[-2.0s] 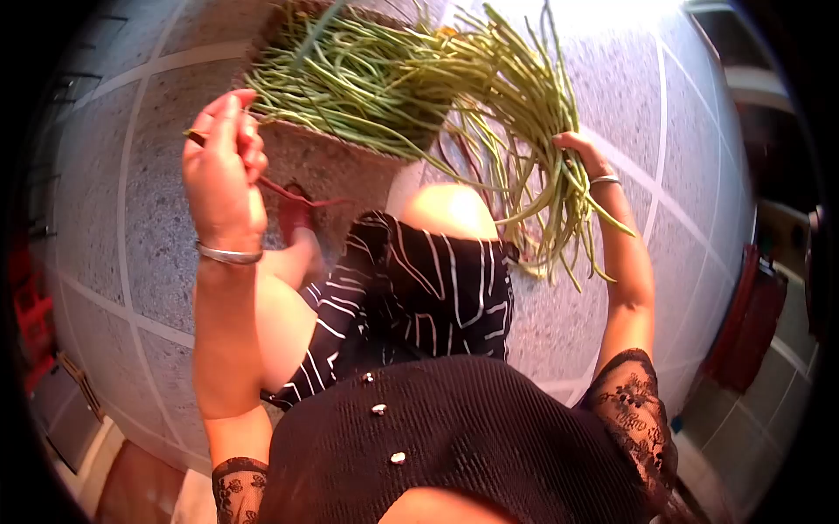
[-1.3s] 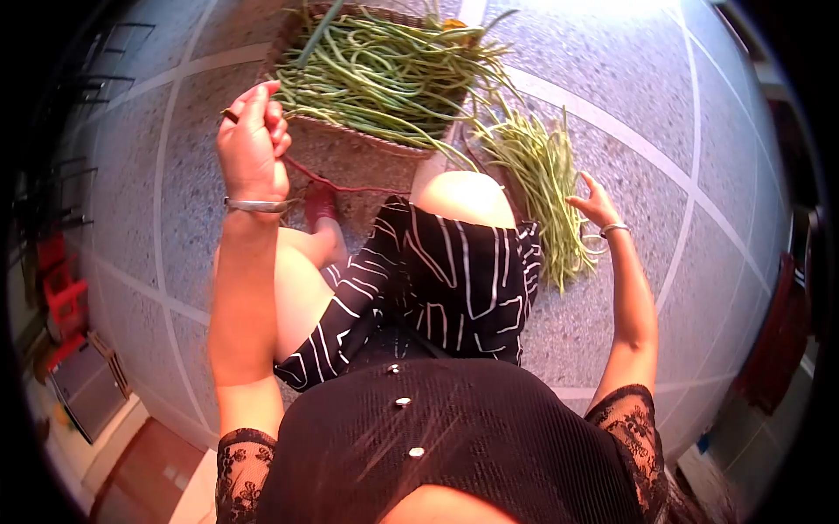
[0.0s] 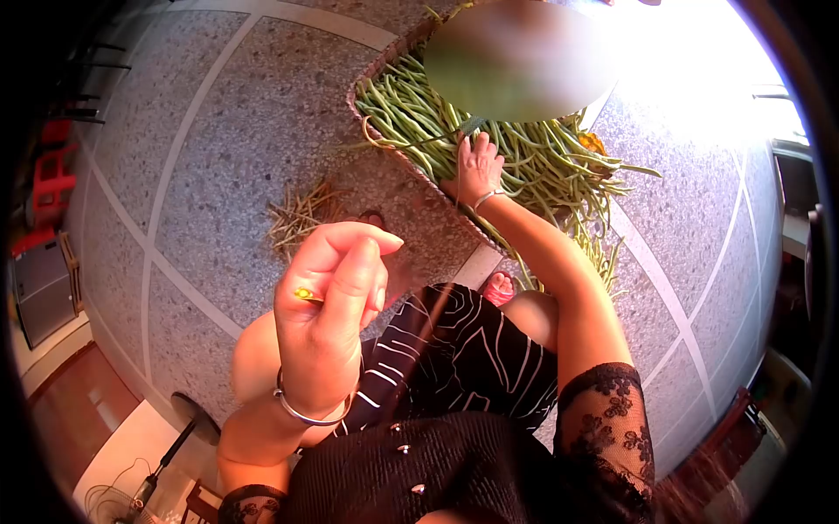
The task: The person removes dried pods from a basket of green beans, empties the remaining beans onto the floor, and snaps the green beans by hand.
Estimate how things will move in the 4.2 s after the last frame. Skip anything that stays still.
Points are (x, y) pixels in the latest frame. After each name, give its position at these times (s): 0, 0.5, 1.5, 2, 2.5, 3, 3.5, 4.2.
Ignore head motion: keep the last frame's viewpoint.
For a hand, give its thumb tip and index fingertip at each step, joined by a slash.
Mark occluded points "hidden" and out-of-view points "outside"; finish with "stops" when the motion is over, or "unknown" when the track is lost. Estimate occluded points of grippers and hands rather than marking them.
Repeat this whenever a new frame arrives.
purple-red long bean: (315, 296) (324, 299) (391, 309) (383, 347) (434, 344) (424, 338) (388, 325) (382, 269)
bunch of green long beans: hidden (482, 133) (490, 129) (548, 164) (658, 322) (583, 321) hidden hidden
left hand: (364, 244)/(389, 242) (372, 247)/(397, 245) (354, 252)/(381, 252) (366, 244)/(396, 238) (439, 231)/(458, 218) (427, 225)/(445, 216) (348, 234)/(376, 227) (330, 212)/(357, 213)
right hand: (450, 180)/(467, 133) (457, 166)/(467, 121) (469, 152)/(471, 118) (538, 149)/(538, 151) (658, 335)/(651, 316) (589, 339)/(605, 316) (520, 132)/(542, 107) (472, 146)/(508, 122)

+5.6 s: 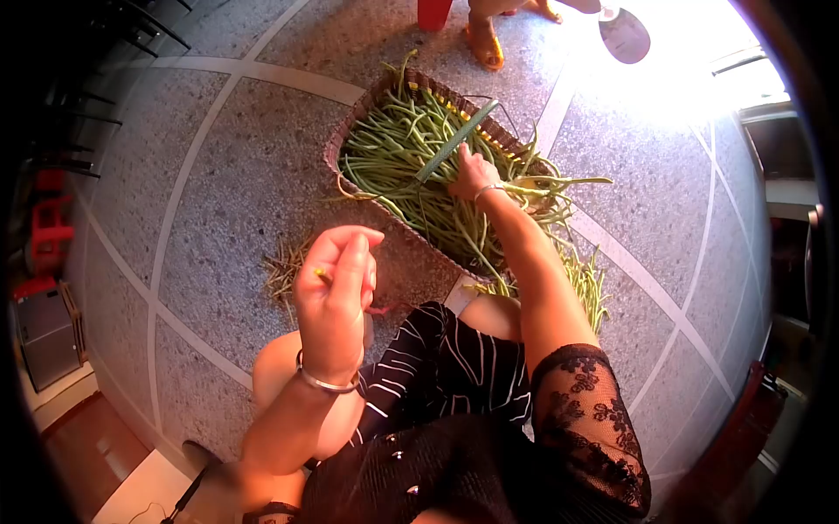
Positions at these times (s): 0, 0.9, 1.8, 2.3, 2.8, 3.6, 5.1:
purple-red long bean: (374, 310) (421, 343) (435, 339) (424, 344) (412, 343) (383, 344) (375, 271)
bunch of green long beans: (482, 170) (638, 350) (607, 357) hidden hidden hidden hidden
bunch of green long beans: hidden hidden (520, 217) (579, 247) (676, 339) hidden hidden
bunch of green long beans: hidden hidden hidden hidden hidden (465, 201) (455, 183)
left hand: (359, 240)/(377, 238) (416, 243)/(430, 238) (439, 247)/(452, 245) (425, 245)/(440, 240) (412, 240)/(429, 242) (364, 265)/(382, 259) (329, 244)/(346, 246)
right hand: (453, 186)/(467, 147) (635, 329)/(632, 305) (494, 258)/(539, 217) (582, 271)/(581, 259) (673, 349)/(675, 339) (484, 233)/(500, 194) (441, 210)/(447, 162)

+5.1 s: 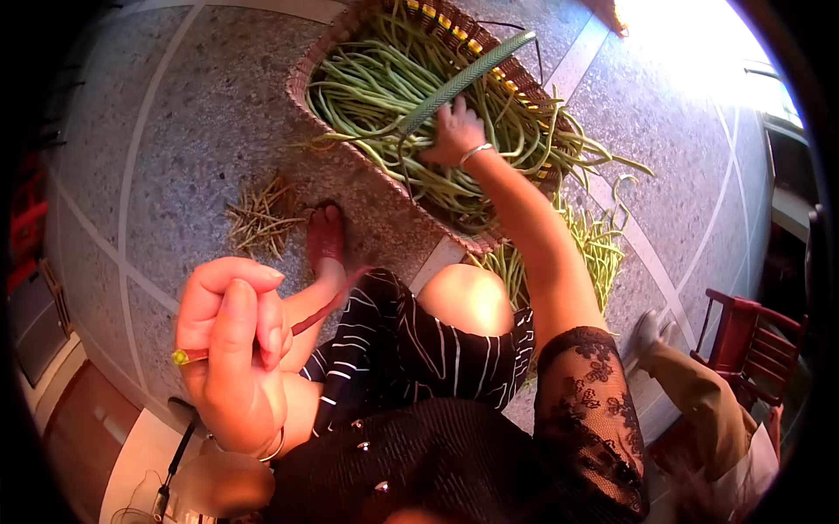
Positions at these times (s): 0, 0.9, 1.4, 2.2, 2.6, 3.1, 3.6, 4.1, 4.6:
purple-red long bean: (309, 321) (189, 349) (216, 343) (398, 375) (363, 412) (318, 380) (349, 343) (341, 344) (247, 299)
bunch of green long beans: (452, 121) (440, 94) (595, 201) (582, 323) hidden hidden hidden hidden hidden
bunch of green long beans: hidden hidden hidden hidden (479, 145) (479, 145) (474, 140) (475, 135) (477, 123)
left hand: (230, 285)/(260, 277) (208, 301)/(235, 294) (240, 320)/(274, 318) (395, 289)/(420, 271) (344, 338)/(377, 317) (274, 311)/(304, 303) (290, 304)/(325, 298) (300, 290)/(329, 285) (274, 272)/(303, 261)
right hand: (431, 153)/(444, 95) (444, 108)/(451, 96) (624, 235)/(610, 221) (593, 348)/(622, 323) (537, 215)/(594, 177) (445, 191)/(483, 125) (446, 179)/(469, 128) (452, 167)/(467, 121) (483, 148)/(497, 127)

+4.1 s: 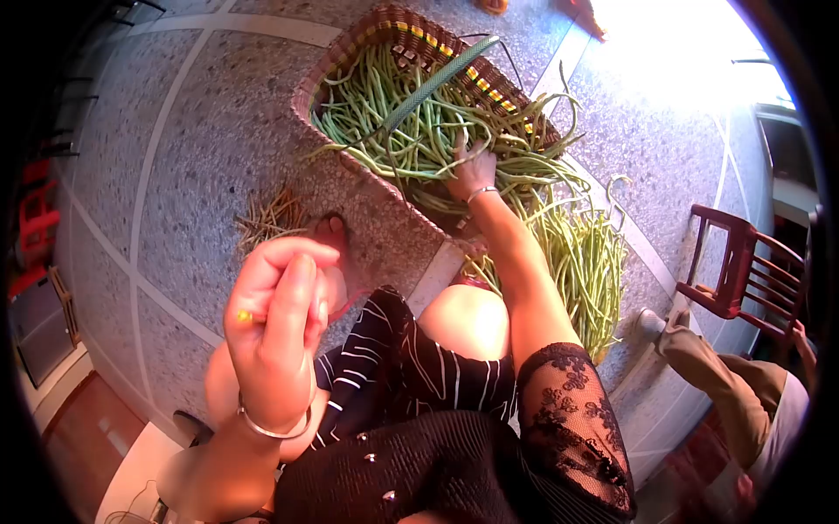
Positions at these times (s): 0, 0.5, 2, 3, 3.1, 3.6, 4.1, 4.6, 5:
purple-red long bean: (338, 312) (254, 274) (339, 349) (300, 340) (291, 330) (275, 278) (316, 266) (321, 260) (292, 295)
bunch of green long beans: (472, 147) (471, 132) (575, 263) hidden hidden hidden hidden hidden hidden
bunch of green long beans: hidden hidden (419, 142) (419, 142) (419, 142) (419, 142) (419, 142) (420, 141) (434, 127)
left hand: (302, 258)/(328, 257) (280, 243)/(306, 234) (307, 236)/(332, 223) (242, 255)/(269, 238) (235, 251)/(262, 239) (210, 240)/(238, 233) (245, 228)/(269, 225) (257, 234)/(279, 233) (244, 242)/(268, 233)
right hand: (452, 178)/(464, 134) (477, 155)/(491, 135) (520, 233)/(569, 195) (487, 159)/(512, 128) (441, 150)/(469, 115) (400, 182)/(418, 126) (402, 165)/(413, 117) (411, 153)/(410, 127) (438, 126)/(442, 114)

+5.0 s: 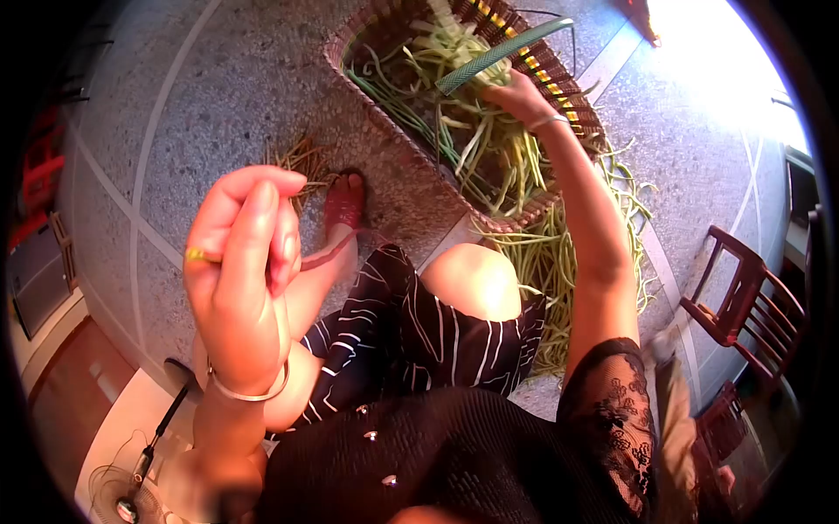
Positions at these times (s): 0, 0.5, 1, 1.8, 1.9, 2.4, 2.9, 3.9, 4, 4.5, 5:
purple-red long bean: (315, 261) (330, 345) (323, 354) (317, 220) (324, 220) (332, 225) (303, 249) (341, 368) (345, 269) (363, 251) (181, 241)
bunch of green long beans: (475, 94) (673, 263) (593, 295) hidden hidden hidden hidden hidden hidden hidden hidden
small bunch of green long beans: (400, 107) (400, 107) (400, 107) (400, 107) (400, 107) (435, 74) (424, 68) hidden hidden hidden hidden
dried brown bean pod: hidden hidden hidden (478, 113) (463, 107) (465, 105) (466, 104) (685, 320) (699, 290) (446, 194) hidden
left hand: (260, 189)/(293, 181) (304, 228)/(336, 230) (283, 248)/(318, 241) (237, 167)/(267, 163) (247, 166)/(277, 162) (264, 176)/(289, 178) (241, 191)/(271, 182) (363, 271)/(394, 269) (413, 274)/(435, 262) (425, 256)/(432, 240) (218, 199)/(188, 176)
right hand: (482, 94)/(487, 83) (671, 288)/(667, 275) (614, 314)/(634, 298) (469, 129)/(482, 124) (450, 129)/(470, 117) (424, 123)/(430, 102) (455, 112)/(459, 100) (649, 324)/(645, 320) (627, 303)/(618, 299) (422, 272)/(427, 249) (524, 161)/(519, 136)

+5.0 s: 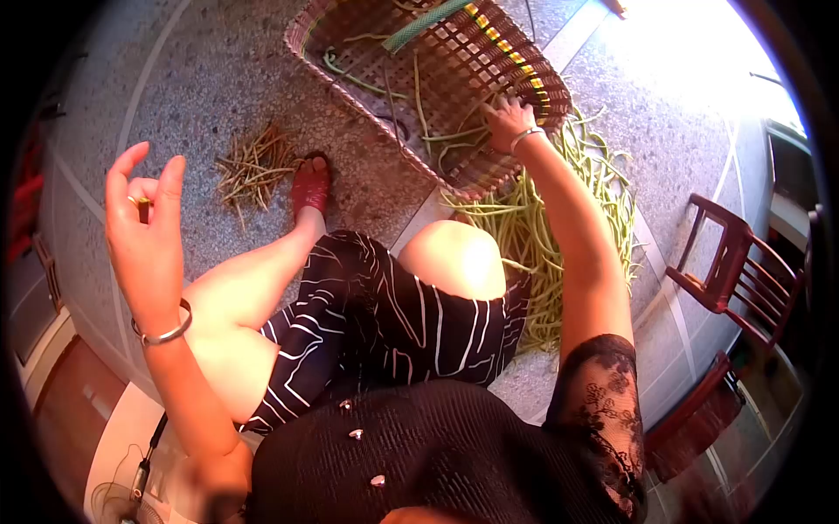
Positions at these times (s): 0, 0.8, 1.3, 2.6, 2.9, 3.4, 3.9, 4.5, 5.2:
purple-red long bean: (142, 210) (248, 192) (252, 149) (206, 215) (212, 218) (202, 232) (192, 240) (169, 146) (179, 141)
small bunch of green long beans: (465, 134) (465, 134) (482, 129) (389, 106) (387, 96) (618, 166) hidden hidden hidden
short green bean: (367, 37) (367, 37) (367, 37) (367, 37) (367, 37) (367, 37) (367, 37) (367, 37) (323, 45)
left hand: (176, 164)/(150, 148) (224, 146)/(218, 125) (238, 146)/(233, 127) (250, 153)/(236, 130) (249, 160)/(233, 138) (240, 172)/(221, 165) (216, 182)/(209, 154) (199, 165)/(186, 140) (213, 159)/(201, 135)
right hand: (491, 128)/(484, 104) (482, 108)/(465, 93) (482, 126)/(484, 125) (396, 120)/(396, 103) (400, 115)/(403, 99) (618, 190)/(621, 178) (426, 98)/(438, 94) (399, 23)/outside (328, 50)/(330, 42)

